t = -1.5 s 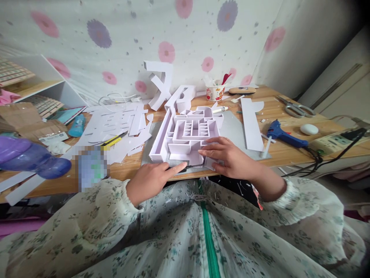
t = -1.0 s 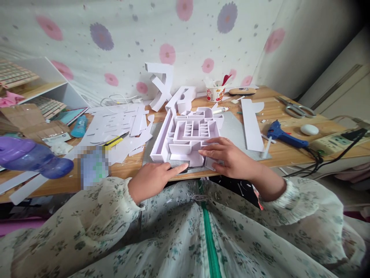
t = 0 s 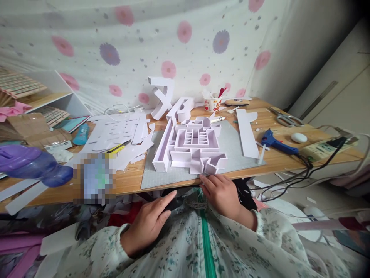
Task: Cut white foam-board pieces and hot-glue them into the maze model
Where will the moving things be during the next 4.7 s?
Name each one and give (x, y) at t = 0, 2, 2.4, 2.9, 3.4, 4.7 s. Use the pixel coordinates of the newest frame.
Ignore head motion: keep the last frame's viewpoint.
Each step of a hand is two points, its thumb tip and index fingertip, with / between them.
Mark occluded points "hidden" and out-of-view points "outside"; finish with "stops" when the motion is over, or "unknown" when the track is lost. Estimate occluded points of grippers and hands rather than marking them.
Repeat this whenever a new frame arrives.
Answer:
white foam-board maze model: (190, 145) (190, 145) (191, 142) (194, 137) (190, 138) (190, 141)
black utility knife: (172, 203) (254, 151) (240, 143) (247, 139) (242, 138) (236, 137)
left hand: (168, 209)/(177, 193) (155, 171)/(146, 155) (161, 168)/(154, 154) (168, 165)/(165, 159) (164, 163)/(163, 155) (153, 167)/(160, 158)
right hand: (202, 183)/(200, 177) (234, 161)/(234, 159) (227, 154)/(226, 154) (230, 149)/(229, 150) (226, 147)/(225, 146) (223, 148)/(225, 147)

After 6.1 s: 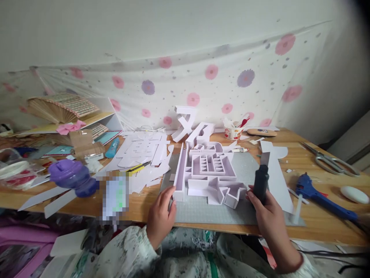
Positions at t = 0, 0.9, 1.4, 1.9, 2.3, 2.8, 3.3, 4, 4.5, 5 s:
black utility knife: (261, 180) (269, 172) (269, 176) (264, 176) (262, 176) (263, 175) (262, 171) (251, 180) (243, 179) (243, 179)
long white foam-board strip: (276, 176) (276, 176) (276, 176) (276, 176) (276, 176) (276, 176) (276, 176) (276, 176) (276, 176) (269, 163)
left hand: (171, 199)/(175, 188) (176, 197)/(176, 186) (175, 199)/(174, 186) (176, 200)/(176, 189) (180, 207)/(182, 197) (227, 226)/(222, 202) (222, 225)/(222, 202) (216, 223)/(220, 207) (217, 225)/(220, 212) (218, 226)/(221, 216)
right hand: (247, 191)/(248, 187) (253, 192)/(253, 186) (252, 190)/(254, 184) (249, 191)/(252, 185) (249, 191)/(252, 184) (249, 192)/(251, 185) (249, 191)/(250, 179) (254, 195)/(252, 183) (263, 185)/(269, 183) (270, 182)/(272, 174)

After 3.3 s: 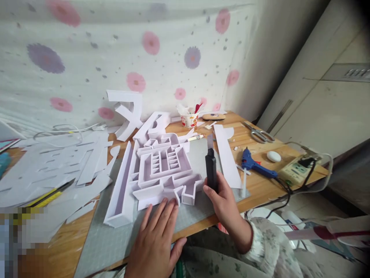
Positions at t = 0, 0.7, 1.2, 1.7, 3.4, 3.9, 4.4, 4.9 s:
black utility knife: (211, 166) (200, 184) (197, 195) stops
long white foam-board strip: (227, 156) (227, 156) (227, 156) (220, 149) hidden hidden (178, 177) (167, 183)
left hand: (182, 235)/(180, 208) (175, 235)/(177, 215) (176, 239)/(178, 222) (176, 242)/(178, 228) outside outside outside outside
right hand: (204, 186)/(206, 171) (211, 186)/(208, 173) (219, 170)/(223, 167) (223, 166)/(224, 157) unknown

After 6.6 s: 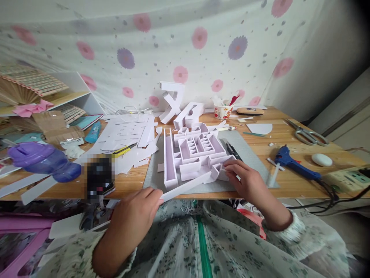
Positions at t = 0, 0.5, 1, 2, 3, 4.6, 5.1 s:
long white foam-board strip: (159, 198) (169, 192) (170, 191) (170, 189) (166, 190) (148, 192) (141, 199)
left hand: (156, 200)/(157, 206) (164, 194)/(162, 199) (164, 193)/(162, 200) (165, 190)/(164, 196) (166, 188)/(171, 180) (189, 180)/(202, 174) (193, 184)/(201, 176)
right hand: (227, 172)/(223, 173) (232, 174)/(224, 167) (226, 176)/(217, 172) (225, 174)/(217, 172) (224, 176)/(216, 172) (244, 164)/(241, 158) unknown

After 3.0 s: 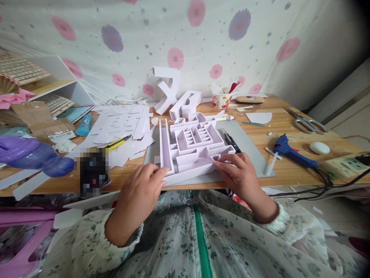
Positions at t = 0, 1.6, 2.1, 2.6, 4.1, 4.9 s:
black utility knife: (231, 142) (231, 142) hidden hidden (230, 189) (229, 191)
long white foam-board strip: (162, 183) (142, 186) (131, 194) (136, 189) (141, 185) (136, 188)
left hand: (162, 181)/(167, 173) (185, 172)/(198, 166) (190, 176)/(198, 168) (186, 172)/(198, 166) stops
right hand: (221, 167)/(213, 163) (241, 155)/(239, 149) unknown

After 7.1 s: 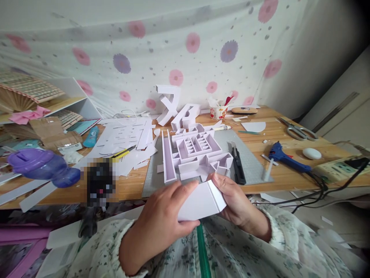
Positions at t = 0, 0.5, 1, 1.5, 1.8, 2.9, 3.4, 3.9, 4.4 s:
long white foam-board strip: (139, 212) (130, 218) (149, 141) (183, 133) stops
small white foam-board piece: (217, 196) (214, 193) (218, 197) (224, 187) (214, 199) (188, 176) (184, 176) (184, 177) (184, 187)
blue hot glue gun: (284, 158) (284, 158) (284, 158) (284, 158) (284, 158) (292, 150) (235, 174) (235, 181) (235, 196)
left hand: (190, 216)/(197, 183) (186, 217)/(191, 181) (194, 151)/(203, 134) (224, 224)/(221, 168) (221, 224)/(215, 179) (195, 185)/(186, 164) (192, 183)/(183, 163) (195, 189)/(180, 165) (193, 206)/(184, 172)
right hand: (212, 174)/(210, 189) (212, 176)/(210, 187) (215, 187)/(214, 194) (229, 188)/(217, 181) (217, 197)/(200, 193) (290, 157)/(282, 151) (241, 186)/(225, 175) (224, 194)/(217, 190) (219, 202)/(216, 197)

